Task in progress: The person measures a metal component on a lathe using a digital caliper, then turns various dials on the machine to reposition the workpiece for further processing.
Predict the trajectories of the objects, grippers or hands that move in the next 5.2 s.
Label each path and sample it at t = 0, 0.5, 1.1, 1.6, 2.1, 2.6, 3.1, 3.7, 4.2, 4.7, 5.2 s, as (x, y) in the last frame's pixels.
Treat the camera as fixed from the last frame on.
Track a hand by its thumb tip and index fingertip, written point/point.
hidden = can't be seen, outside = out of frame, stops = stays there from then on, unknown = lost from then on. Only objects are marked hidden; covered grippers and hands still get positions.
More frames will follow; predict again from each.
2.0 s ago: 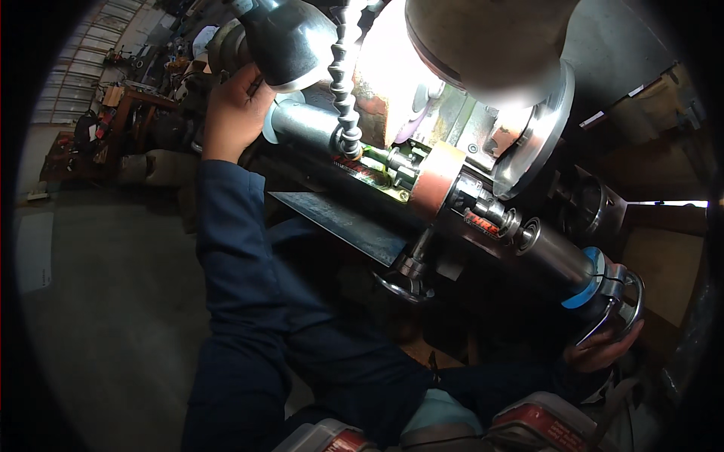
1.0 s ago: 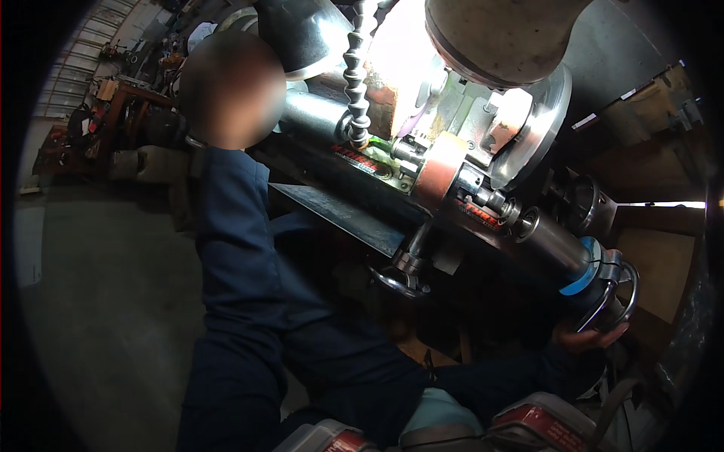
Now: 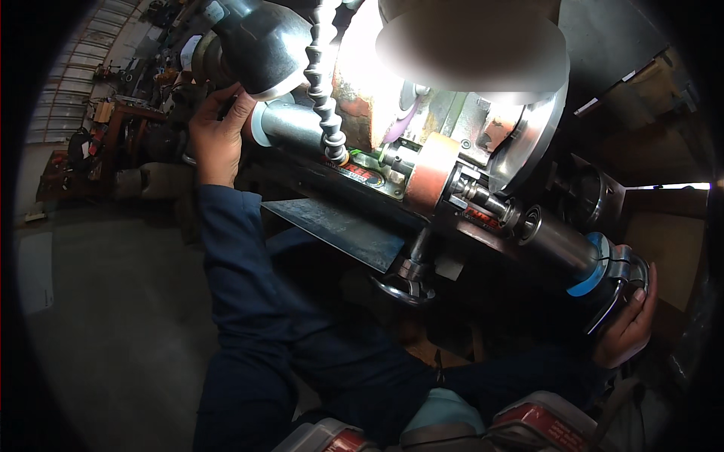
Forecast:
right hand: (646, 292)/(654, 265) (649, 278)/(649, 253) (642, 240)/(632, 246) (643, 240)/(633, 247) (647, 271)/(645, 248) (646, 280)/(649, 254) (644, 288)/(651, 262) (636, 313)/(652, 289) (616, 320)/(638, 305) (598, 310)/(629, 314) (594, 310)/(626, 315)

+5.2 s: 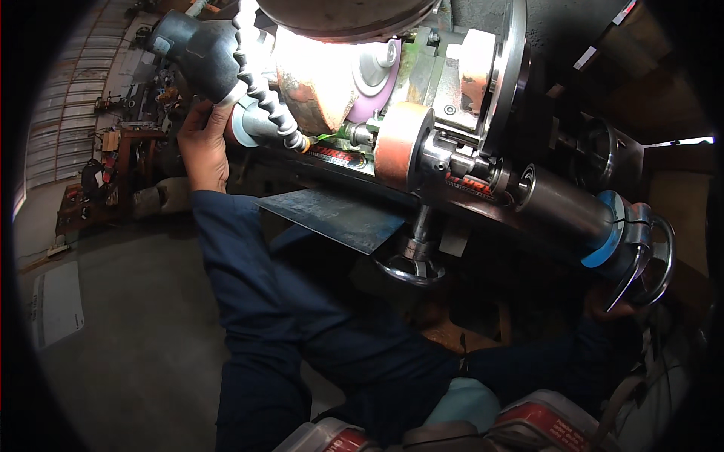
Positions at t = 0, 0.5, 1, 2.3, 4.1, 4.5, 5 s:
right hand: (617, 280)/(652, 285) (624, 284)/(658, 287) (666, 270)/(672, 245) (667, 234)/(669, 219) (630, 273)/(657, 282) (618, 282)/(650, 285) (622, 290)/(662, 276)

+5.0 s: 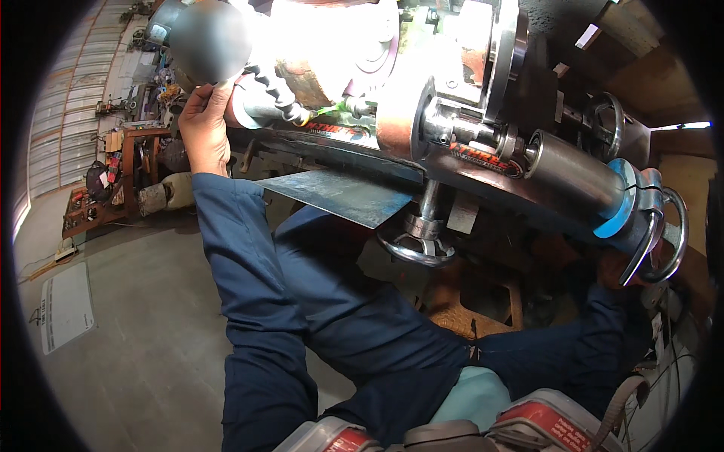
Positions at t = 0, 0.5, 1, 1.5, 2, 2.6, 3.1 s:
chrome handwheel: (666, 235) (671, 222) (671, 220) (668, 237) (666, 242) (668, 238) (676, 231)
left hand: (221, 88)/(218, 81) (229, 84)/(222, 81) (232, 85)/(227, 79) (230, 95)/(225, 83) (228, 96)/(221, 89) (229, 87)/(224, 82) (234, 80)/(232, 75)
right hand: (636, 269)/(675, 255) (685, 220)/(690, 190) (686, 221)/(690, 195) (647, 266)/(678, 257) (648, 266)/(679, 256) (658, 271)/(685, 259) (679, 253)/(693, 228)

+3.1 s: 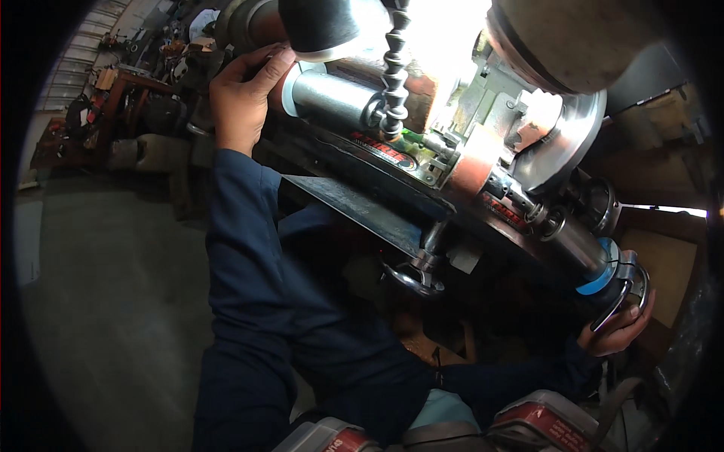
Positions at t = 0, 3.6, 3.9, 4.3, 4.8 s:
chrome handwheel: (637, 294) hidden (635, 308) (635, 295) (628, 277)
left hand: (288, 54)/(281, 48) (284, 56)/(275, 50) (281, 56)/(271, 46) (269, 82)/(262, 74) (354, 177)/(335, 129)

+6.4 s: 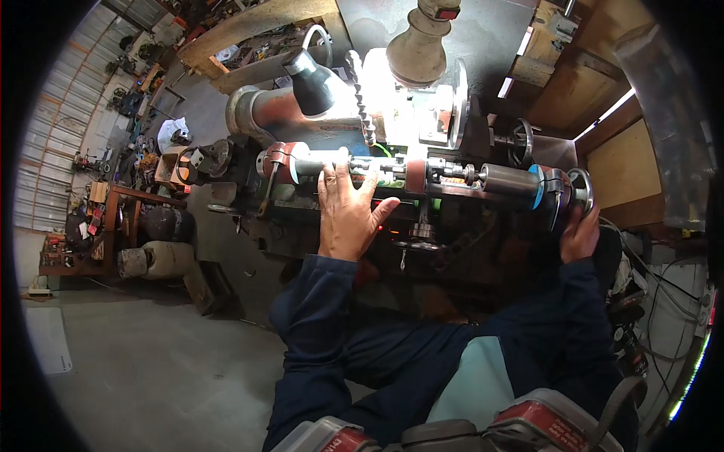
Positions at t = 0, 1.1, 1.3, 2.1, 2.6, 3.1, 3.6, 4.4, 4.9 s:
gray segmented coolant hose: (360, 97) (360, 97) (360, 97) (360, 97) (360, 97) (356, 97) (339, 105) (359, 95) (368, 90)
right hand: (579, 206)/(591, 195) (586, 180)/(586, 178) (582, 210)/(589, 199) (586, 191)/(586, 185) (585, 202)/(591, 193) (363, 117)/(388, 114) (342, 136)/(369, 128) (354, 118)/(380, 125) (410, 106)/(419, 119)

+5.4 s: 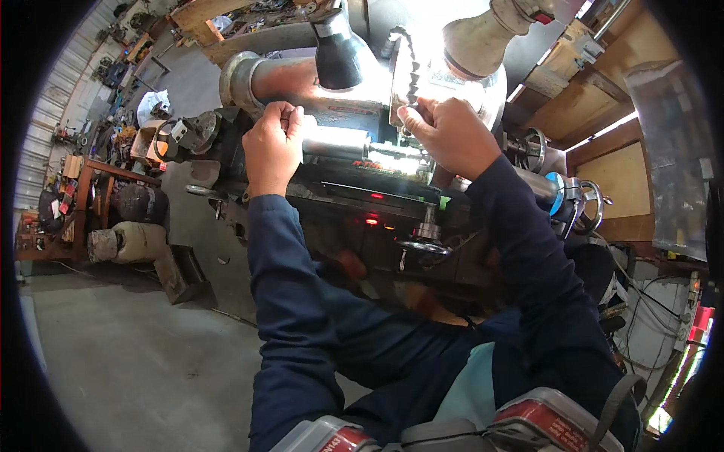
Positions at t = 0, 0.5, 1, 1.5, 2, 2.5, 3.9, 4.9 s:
gray segmented coolant hose: (414, 75) (411, 82) (411, 82) (411, 82) (388, 71) (391, 72) (398, 88) (398, 88)
left hand: (300, 108)/(291, 115) (301, 111)/(292, 115) (284, 137)/(281, 136) (284, 131)/(283, 133) (300, 112)/(291, 119) (302, 112)/(294, 120) (340, 245)/(328, 244) (443, 241)/(437, 244)
right hand: (402, 112)/(415, 116) (560, 149)/(560, 146) (581, 213)/(577, 196) (475, 123)/(474, 118) (370, 109)/(384, 114) (382, 111)/(400, 112) (593, 274)/(603, 267) (586, 263)/(590, 252)

